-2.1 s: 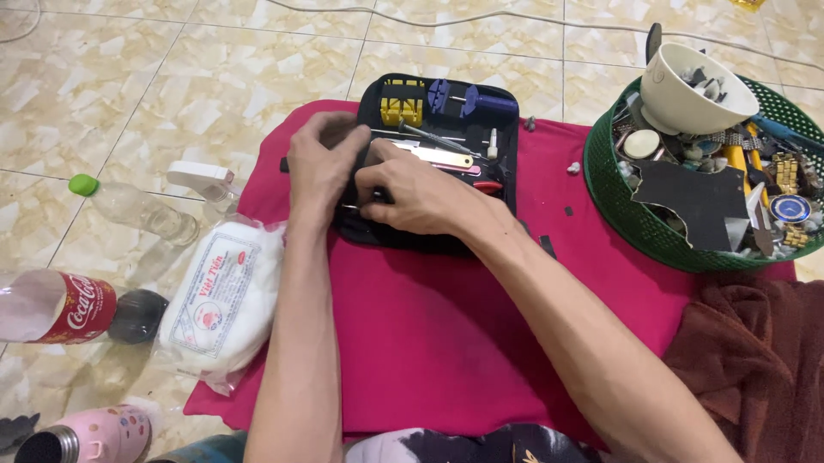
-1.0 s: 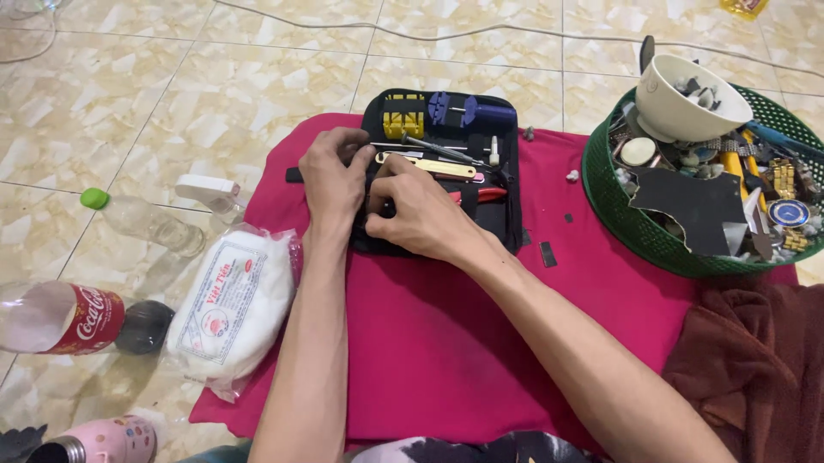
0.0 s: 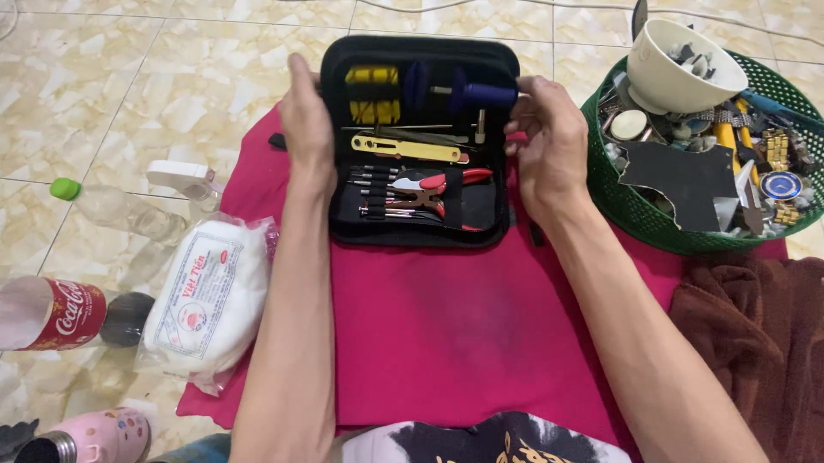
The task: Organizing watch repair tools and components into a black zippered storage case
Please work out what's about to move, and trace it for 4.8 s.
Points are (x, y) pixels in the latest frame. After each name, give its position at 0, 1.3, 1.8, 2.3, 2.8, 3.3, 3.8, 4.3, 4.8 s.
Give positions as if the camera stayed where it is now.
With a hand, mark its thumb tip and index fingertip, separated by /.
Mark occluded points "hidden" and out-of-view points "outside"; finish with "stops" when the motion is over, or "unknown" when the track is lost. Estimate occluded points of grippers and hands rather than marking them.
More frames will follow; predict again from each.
black zippered tool case: (420, 144) (435, 141) (418, 177) (402, 128) (398, 137) (402, 132) (403, 131) (393, 131) (392, 131)
left hand: (293, 56)/(350, 71) (377, 148)/(374, 131) (429, 162)/(430, 168) (409, 88)/(413, 105) (401, 95)/(405, 105) (401, 97)/(412, 107) (409, 100)/(396, 107) (385, 100)/(401, 109) (378, 96)/(400, 105)
right hand: (539, 83)/(521, 83) (505, 116)/(528, 87) (462, 116)/(472, 96) (454, 184)/(462, 157) (417, 214)/(443, 180) (421, 205)/(436, 206) (433, 209)/(428, 209) (424, 208)/(426, 206) (421, 216)/(422, 206)

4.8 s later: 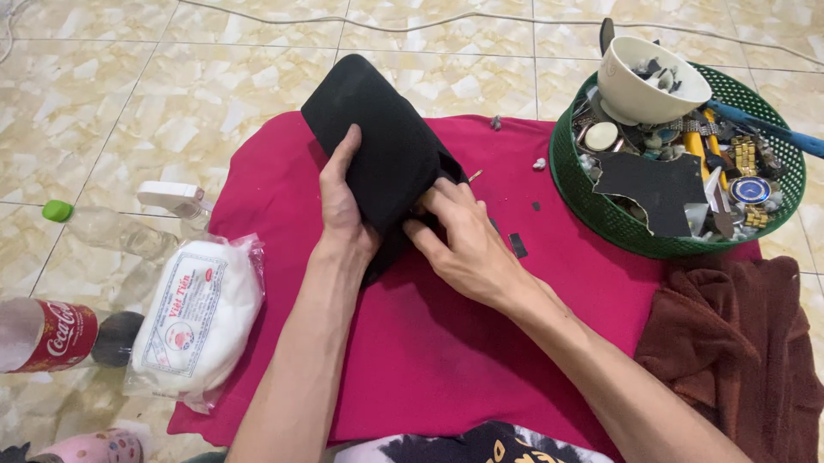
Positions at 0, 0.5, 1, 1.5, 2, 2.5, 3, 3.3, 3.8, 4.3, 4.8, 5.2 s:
black zippered tool case: (379, 148) (381, 151) (409, 212) (402, 221) (399, 226) (394, 219) (383, 186) (381, 163) (367, 132) (374, 126) (441, 141) (479, 137)
left hand: (363, 115)/(386, 123) (370, 119)/(384, 126) (410, 212)/(421, 188) (403, 219)/(416, 198) (406, 211)/(418, 200) (397, 205)/(406, 197) (400, 168)/(397, 171) (387, 146)/(387, 153) (363, 102)/(366, 114) (382, 82)/(346, 124) (440, 122)/(420, 119) (409, 154)/(403, 142)
right hand: (409, 229)/(410, 219) (429, 228)/(409, 224) (480, 142)/(465, 134) (454, 159)/(445, 151) (455, 177)/(448, 168) (468, 143)/(469, 149) (459, 157)/(465, 167) (442, 194)/(446, 192) (399, 223)/(411, 220) (441, 150)/(454, 159) (448, 196)/(461, 176) (467, 201)/(458, 171)

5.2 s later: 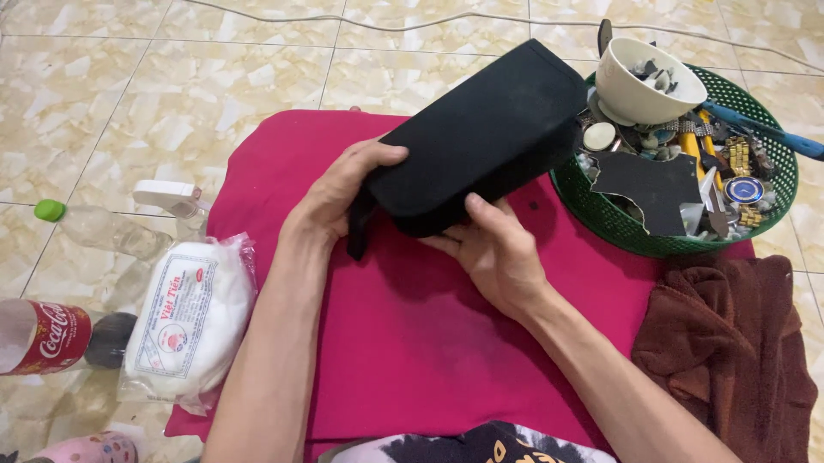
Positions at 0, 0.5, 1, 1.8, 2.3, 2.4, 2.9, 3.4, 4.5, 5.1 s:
black zippered tool case: (476, 138) (631, 177) (694, 170) (713, 158) stops
left hand: (406, 155)/(400, 142) (541, 154)/(547, 145) (653, 139)/(602, 136) (644, 121)/(585, 115) (506, 243)/(501, 208) (498, 238)/(495, 221) (475, 181)/(467, 165) (469, 152)/(466, 149) (489, 128)/(488, 123) (465, 182)/(480, 176)
right hand: (465, 202)/(455, 172) (421, 279)/(404, 268) (468, 291)/(401, 248) (450, 319)/(405, 264) (463, 358)/(438, 369) (476, 350)/(438, 358) (509, 249)/(495, 230) (520, 204)/(504, 201) (499, 200)/(479, 197) (475, 195)/(455, 197)

